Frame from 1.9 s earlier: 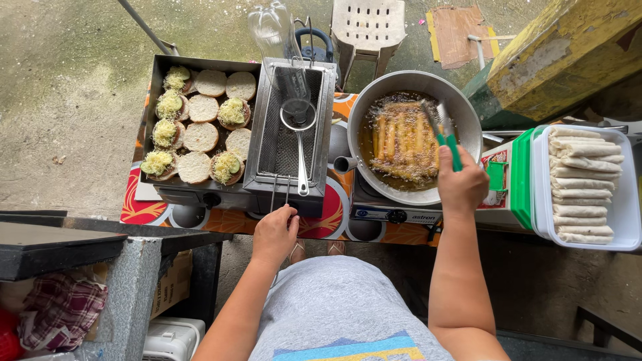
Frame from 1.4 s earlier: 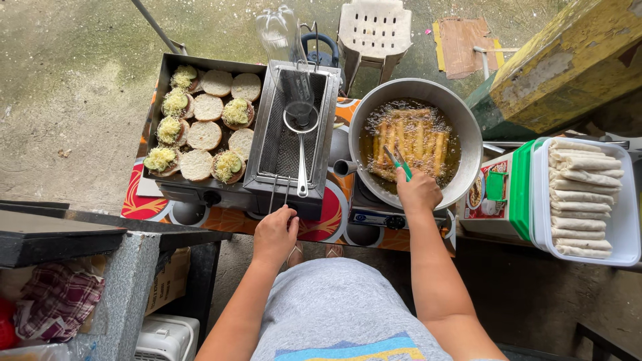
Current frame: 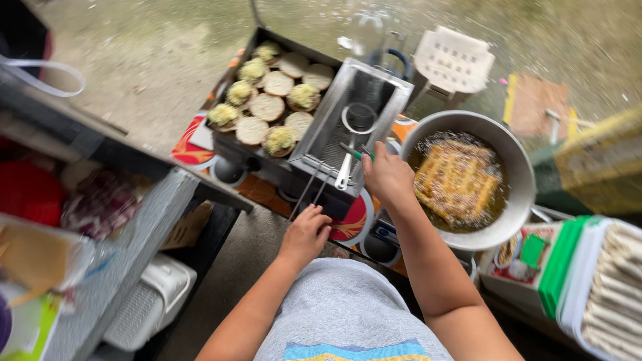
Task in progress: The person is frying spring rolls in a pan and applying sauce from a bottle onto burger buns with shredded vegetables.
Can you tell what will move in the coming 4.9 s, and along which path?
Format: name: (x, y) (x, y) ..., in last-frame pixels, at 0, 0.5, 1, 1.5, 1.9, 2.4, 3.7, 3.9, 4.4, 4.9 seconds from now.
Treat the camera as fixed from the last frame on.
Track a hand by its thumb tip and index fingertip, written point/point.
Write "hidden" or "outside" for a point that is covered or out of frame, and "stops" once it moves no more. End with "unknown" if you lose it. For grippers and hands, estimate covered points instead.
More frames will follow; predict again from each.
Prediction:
green-handled metal tongs: (357, 153) (319, 156) (185, 151) stops
left hand: (329, 227)/(328, 220) (267, 224)/(266, 220) (134, 191)/(136, 190) (45, 107)/outside outside outside outside outside outside outside
right hand: (366, 155)/(381, 147) (330, 129)/(354, 151) (293, 184)/(282, 170) (140, 269)/(143, 263) (193, 270)/(200, 265) (189, 261)/(193, 255) (27, 182)/(26, 149) (63, 196)/(46, 156) (104, 223)/(121, 189) (78, 225)/(98, 195)

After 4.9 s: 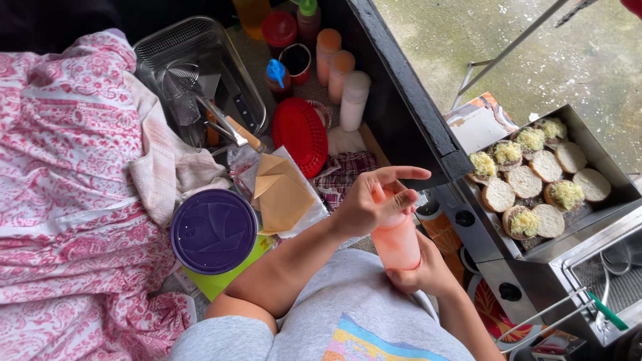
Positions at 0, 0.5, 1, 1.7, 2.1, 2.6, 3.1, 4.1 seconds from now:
large squeeze bottle of pink-orange sauce: (396, 241) (386, 247) (397, 215) (379, 219) (374, 220) (368, 214) stops
squeeze bottle nozzle cap: (391, 208) (377, 217) (380, 193) (355, 196) (350, 198) (343, 188) (344, 189) (339, 190)
left hand: (416, 198)/(427, 176) (413, 216)/(429, 198) (398, 213)/(381, 171) (381, 208)/(362, 186) (350, 220)/(357, 161) (348, 209)/(357, 163) (354, 211)/(349, 165) (353, 197)/(344, 185)
right hand: (393, 272)/(388, 233) (373, 266)/(385, 236) (385, 230)/(416, 210) (373, 238)/(397, 203) (367, 243)/(393, 202) (365, 237)/(386, 199) stops

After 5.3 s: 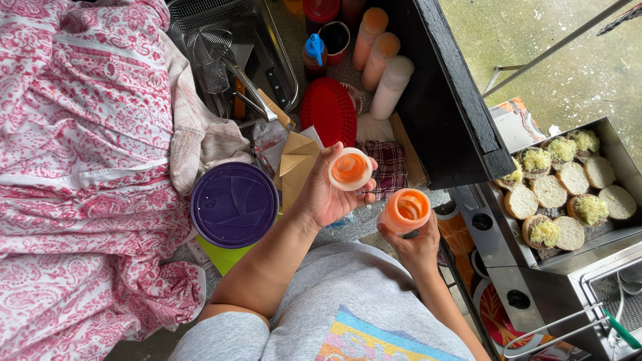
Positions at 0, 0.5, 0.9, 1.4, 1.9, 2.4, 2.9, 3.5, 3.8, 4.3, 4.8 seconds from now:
large squeeze bottle of pink-orange sauce: (403, 214) (396, 204) (392, 207) (394, 200) (381, 209) (379, 220) (419, 226) (395, 260) (426, 210) (410, 247) (416, 264)
squeeze bottle nozzle cap: (349, 168) (315, 167) (322, 170) (337, 170) (344, 165) (357, 185) (435, 171) (379, 215) (437, 162) (412, 192) (414, 213)
left hand: (335, 141)/(369, 165) (302, 155)/(325, 156) (320, 164)/(334, 159) (324, 153)/(349, 160) (348, 157)/(362, 158) (375, 194)/(378, 179) (396, 181)/(405, 141) (363, 245)/(412, 203) (388, 167)/(403, 135) (408, 206)/(443, 176) (452, 252)/(473, 221)
right hand: (378, 227)/(404, 204) (375, 214)/(393, 197) (371, 217)/(386, 199) (373, 221)/(395, 193) (375, 236)/(398, 198) (375, 255)/(390, 217) (425, 261)/(394, 216) (420, 284)/(384, 237) (404, 240)/(423, 198) (440, 278)/(387, 243) (415, 297)/(410, 251)

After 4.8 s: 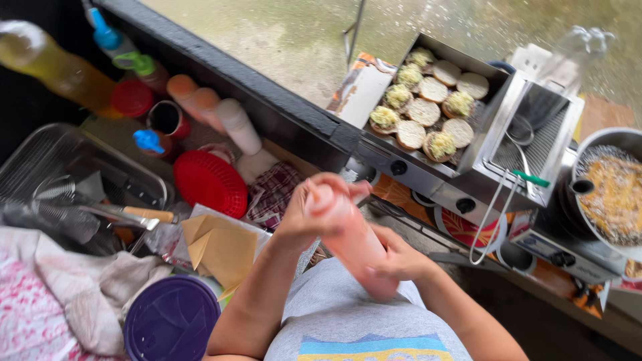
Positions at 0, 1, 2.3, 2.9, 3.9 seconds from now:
large squeeze bottle of pink-orange sauce: (352, 242) hidden outside (405, 76) (414, 67)
left hand: (343, 228)/(348, 189) (415, 106)/(381, 57) (379, 110)/(370, 101) (378, 97)/(372, 90) (377, 99)/(370, 92)
right hand: (364, 272)/(345, 233) outside (458, 85)/(494, 64) (389, 82)/(412, 63) (397, 72)/(422, 52)

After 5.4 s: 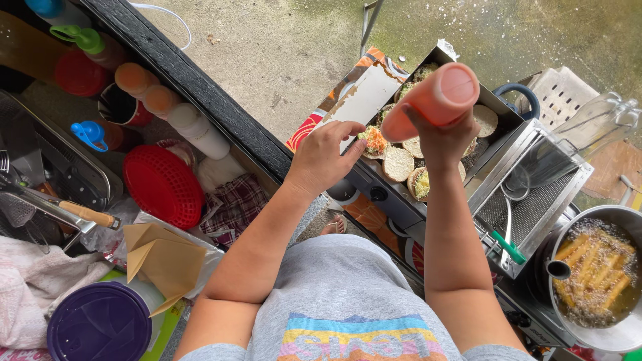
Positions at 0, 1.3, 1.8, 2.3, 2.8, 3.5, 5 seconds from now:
large squeeze bottle of pink-orange sauce: (429, 103) (432, 102) (440, 105) (449, 100) (454, 93) (446, 104) (484, 77)
left hand: (365, 141)/(362, 129) (366, 142)/(362, 130) (366, 140)/(362, 128) (370, 144)/(364, 123) (427, 136)/(441, 84) (428, 131)/(433, 100) (458, 106)/(470, 69)
right hand: (406, 106)/(445, 87) (409, 106)/(447, 88) (413, 111)/(455, 89) (419, 105)/(462, 84) (421, 124)/(459, 84) (427, 123)/(448, 104) (465, 90)/(494, 72)

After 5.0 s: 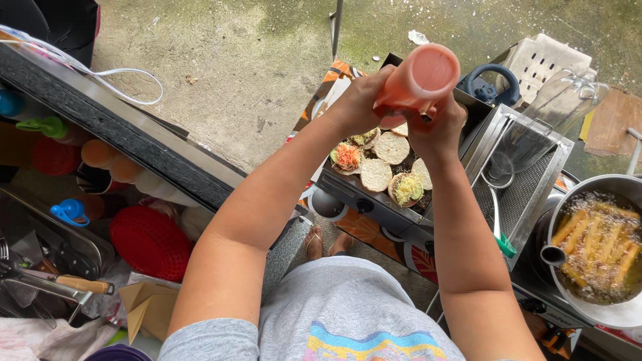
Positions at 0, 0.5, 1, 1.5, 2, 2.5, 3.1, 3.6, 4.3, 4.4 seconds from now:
large squeeze bottle of pink-orange sauce: (415, 84) (416, 79) (398, 65) (405, 77) (402, 87) (403, 85) (393, 84) (393, 83) (395, 85) (398, 85)
left hand: (401, 117)/(401, 79) (400, 116)/(405, 70) (403, 114)/(389, 55) (401, 120)/(398, 72) (393, 124)/(388, 85) (395, 120)/(389, 82) (386, 116)/(379, 82) (386, 115)/(378, 82) (386, 120)/(384, 80) (387, 123)/(387, 79)
right hand: (400, 102)/(421, 79) (395, 106)/(418, 75) (386, 100)/(412, 65) (387, 117)/(400, 76) (387, 108)/(402, 87) (388, 104)/(403, 85) (378, 105)/(390, 87) (378, 100)/(392, 83) (377, 105)/(393, 83) (377, 111)/(394, 84)

